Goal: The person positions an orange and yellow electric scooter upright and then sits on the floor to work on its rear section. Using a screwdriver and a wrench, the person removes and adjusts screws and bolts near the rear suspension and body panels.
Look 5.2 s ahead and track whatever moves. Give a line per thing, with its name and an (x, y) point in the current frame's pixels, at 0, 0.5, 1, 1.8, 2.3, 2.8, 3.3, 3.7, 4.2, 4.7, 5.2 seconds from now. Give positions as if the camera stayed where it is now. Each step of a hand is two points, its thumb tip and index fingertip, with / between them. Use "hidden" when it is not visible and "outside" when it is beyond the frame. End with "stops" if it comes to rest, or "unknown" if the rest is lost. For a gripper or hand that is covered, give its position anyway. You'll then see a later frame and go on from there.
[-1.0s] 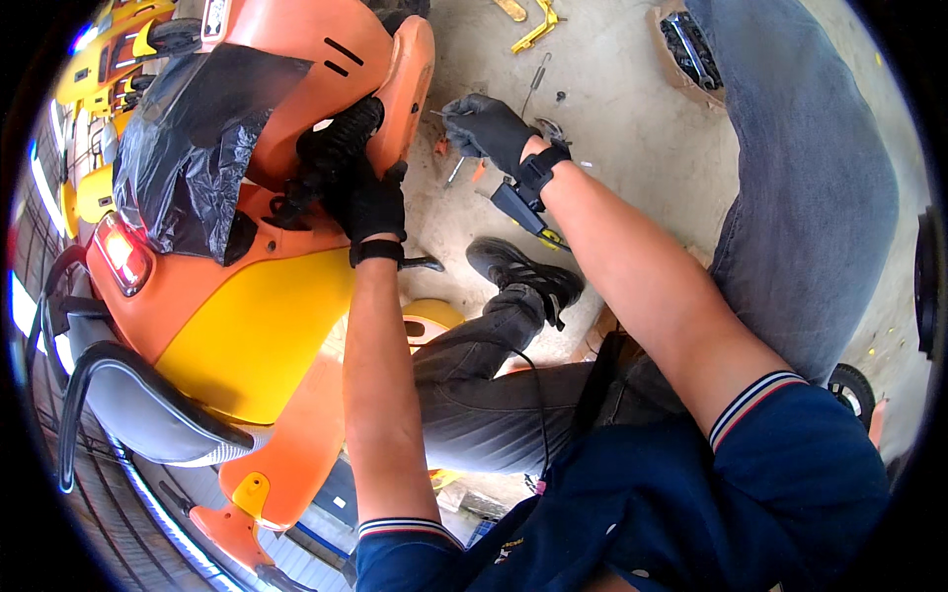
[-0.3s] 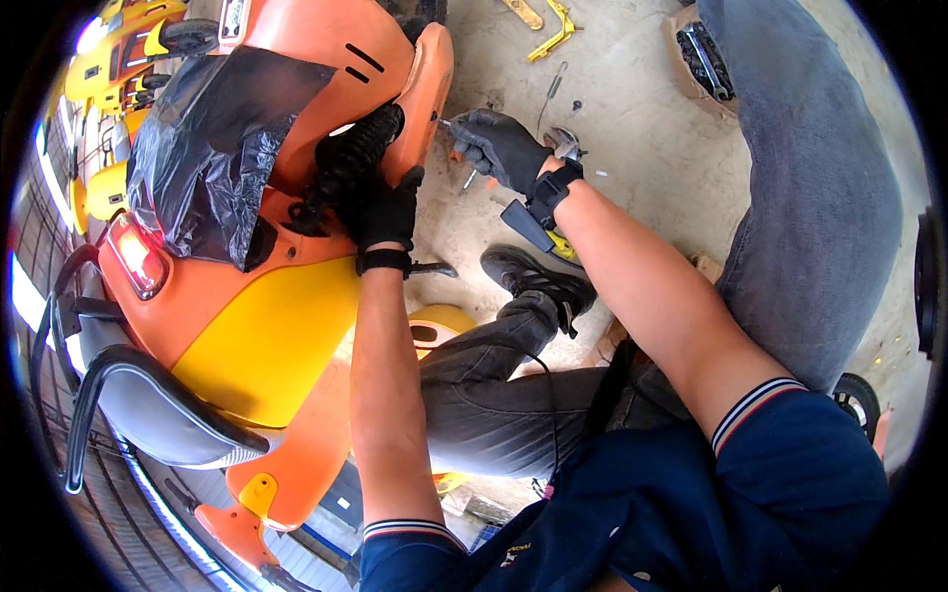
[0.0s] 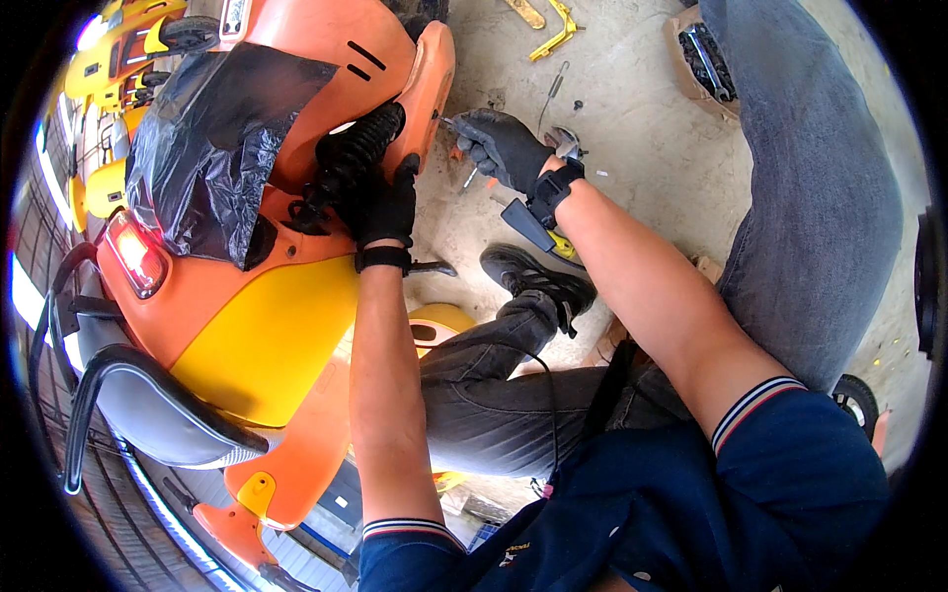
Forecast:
right hand: (462, 120)/(461, 131) (459, 122)/(454, 126) (456, 122)/(450, 134) (460, 107)/(446, 131) (472, 103)/(462, 122) (462, 118)/(463, 129) (458, 126)/(461, 128) (460, 118)/(460, 125) (464, 115)/(461, 128) (467, 114)/(461, 134) (464, 125)/(464, 130)

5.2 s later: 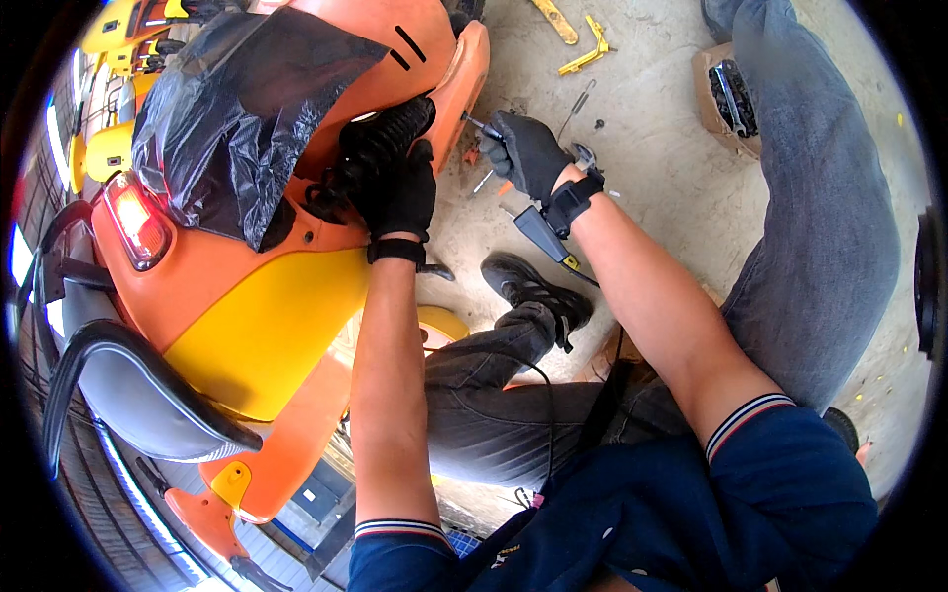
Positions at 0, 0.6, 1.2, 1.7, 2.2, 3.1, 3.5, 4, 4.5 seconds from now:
orange plastic side cover: (459, 93) (462, 91) (460, 92) (460, 92) (458, 94) (461, 91) (460, 92) (493, 97) (596, 118)
left hand: (427, 147)/(388, 120) (429, 145)/(390, 120) (427, 146)/(393, 121) (421, 147)/(392, 134) (422, 146)/(385, 124) (424, 146)/(395, 123) (421, 144)/(388, 123) (490, 154)/(480, 163) (598, 163)/(601, 166)
right hand: (490, 129)/(489, 133) (506, 106)/(496, 116) (500, 106)/(491, 110) (494, 117)/(489, 118) (493, 117)/(487, 112) (494, 117)/(488, 110) (489, 120)/(480, 121) (530, 107)/(525, 121) (623, 103)/(621, 105)

